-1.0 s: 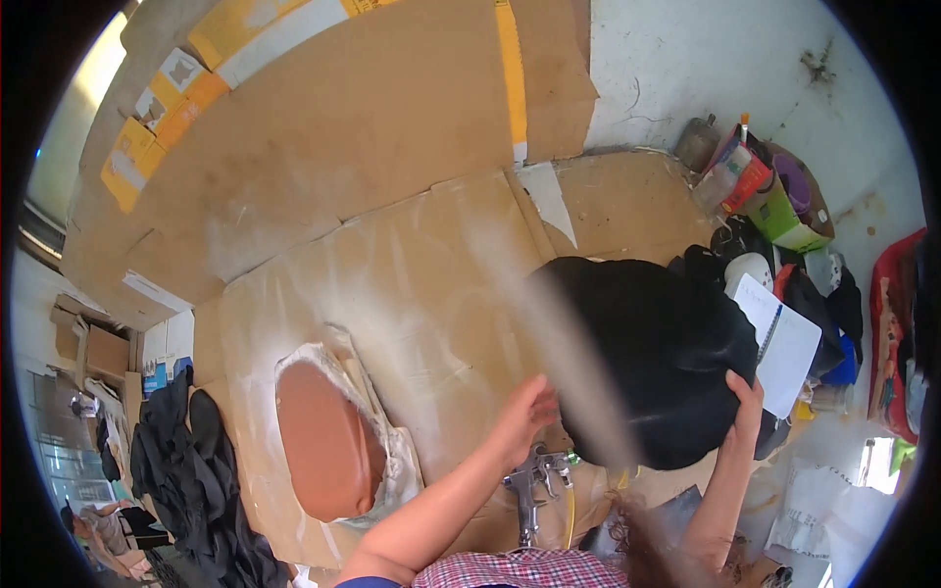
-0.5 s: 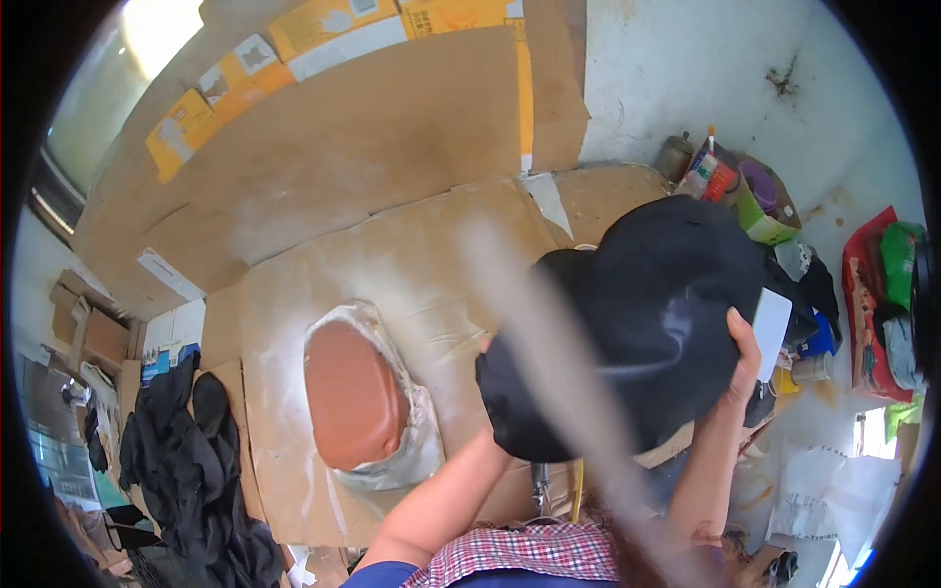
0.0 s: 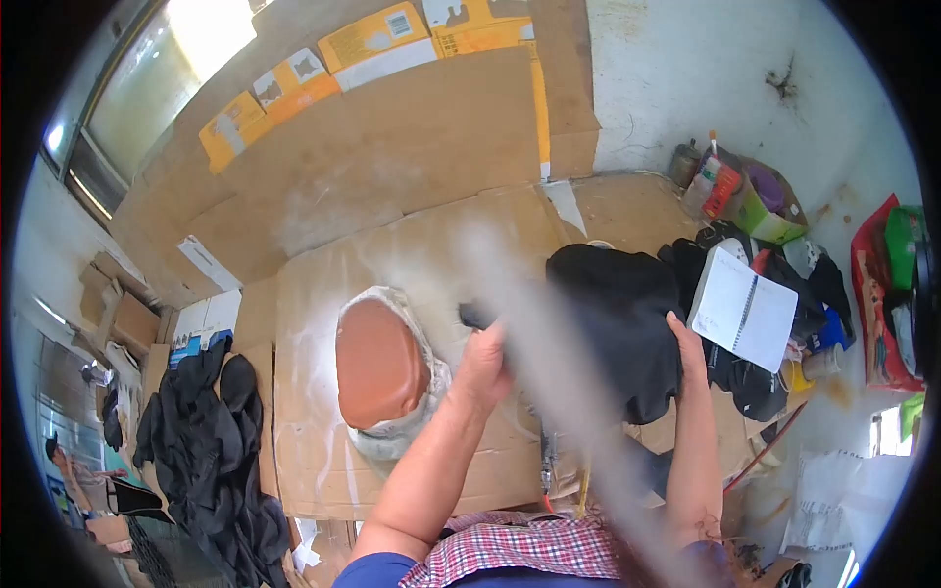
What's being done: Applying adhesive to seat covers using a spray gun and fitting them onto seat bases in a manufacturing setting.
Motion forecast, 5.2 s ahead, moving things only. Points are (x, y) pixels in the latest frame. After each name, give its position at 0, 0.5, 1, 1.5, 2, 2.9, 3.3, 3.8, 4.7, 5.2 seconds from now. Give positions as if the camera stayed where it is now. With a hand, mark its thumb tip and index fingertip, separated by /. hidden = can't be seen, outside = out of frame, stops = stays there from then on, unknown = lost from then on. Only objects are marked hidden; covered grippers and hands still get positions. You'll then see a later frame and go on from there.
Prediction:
stack of black seat covers: (595, 338) (478, 267) (424, 305) (307, 248) (393, 381) (375, 387) (372, 378) (376, 383) (396, 374) (371, 368)
left hand: (513, 306)/(530, 295) (424, 217)/(453, 207) (290, 326)/(300, 296) (213, 332)/(220, 296) (328, 411)/(344, 398) (313, 348)/(330, 343) (331, 303)/(343, 314) (350, 339)/(355, 342) (272, 322)/(280, 322) (312, 330)/(313, 329)
right hand: (674, 315)/(662, 317) (721, 329)/(728, 325) (568, 323)/(509, 286) (424, 229)/(395, 209) (461, 384)/(466, 371) (441, 390)/(470, 366) (403, 412)/(410, 371) (390, 376)/(396, 332) (433, 333)/(442, 325) (421, 342)/(420, 326)

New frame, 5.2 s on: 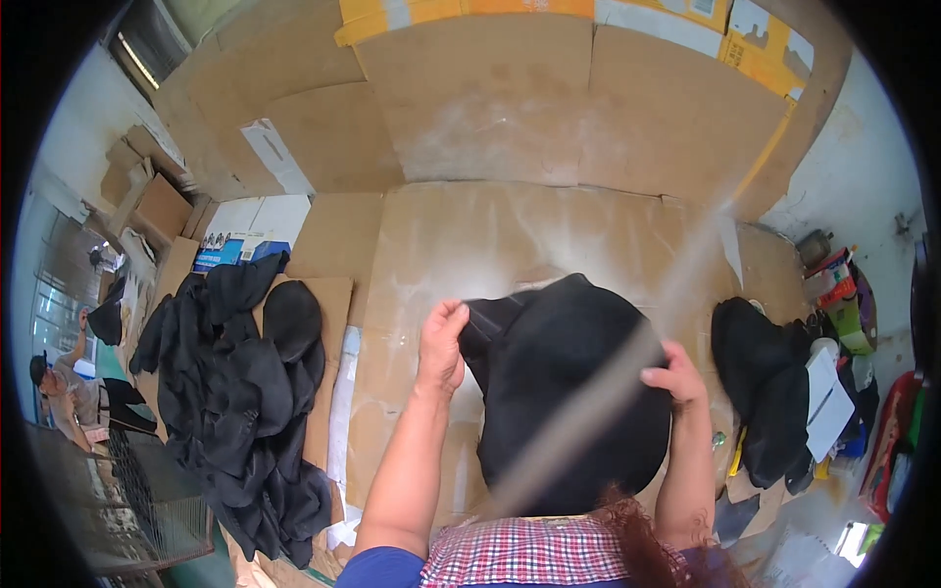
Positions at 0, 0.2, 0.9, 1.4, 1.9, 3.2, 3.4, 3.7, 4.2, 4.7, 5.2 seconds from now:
stack of black seat covers: (573, 394) (580, 400) (568, 401) (552, 390) (566, 394) (600, 513) (600, 513) (600, 513) hidden hidden hidden
single black seat cover: (485, 326) (421, 284) (424, 469) (424, 469) (424, 469) (607, 385) (659, 337) (544, 445) (543, 379) (558, 388) (570, 397)
left hand: (473, 310)/(473, 307) (320, 242)/(328, 241) (499, 432)/(490, 432) (479, 400)/(472, 398) (458, 412)/(450, 410) (395, 394)/(377, 368) (401, 375)/(379, 338) (454, 444)/(445, 416) (454, 371)/(446, 345) (479, 404)/(463, 378) (517, 475)/(499, 447)
right hand: (642, 379)/(629, 351) (634, 378)/(622, 351) (638, 371)/(628, 350) (646, 393)/(656, 362) (622, 392)/(626, 363) (794, 382)/(768, 364) (822, 363)/(808, 320) (628, 459)/(618, 437) (635, 431)/(640, 415) (612, 415)/(628, 380) (647, 474)/(676, 453)

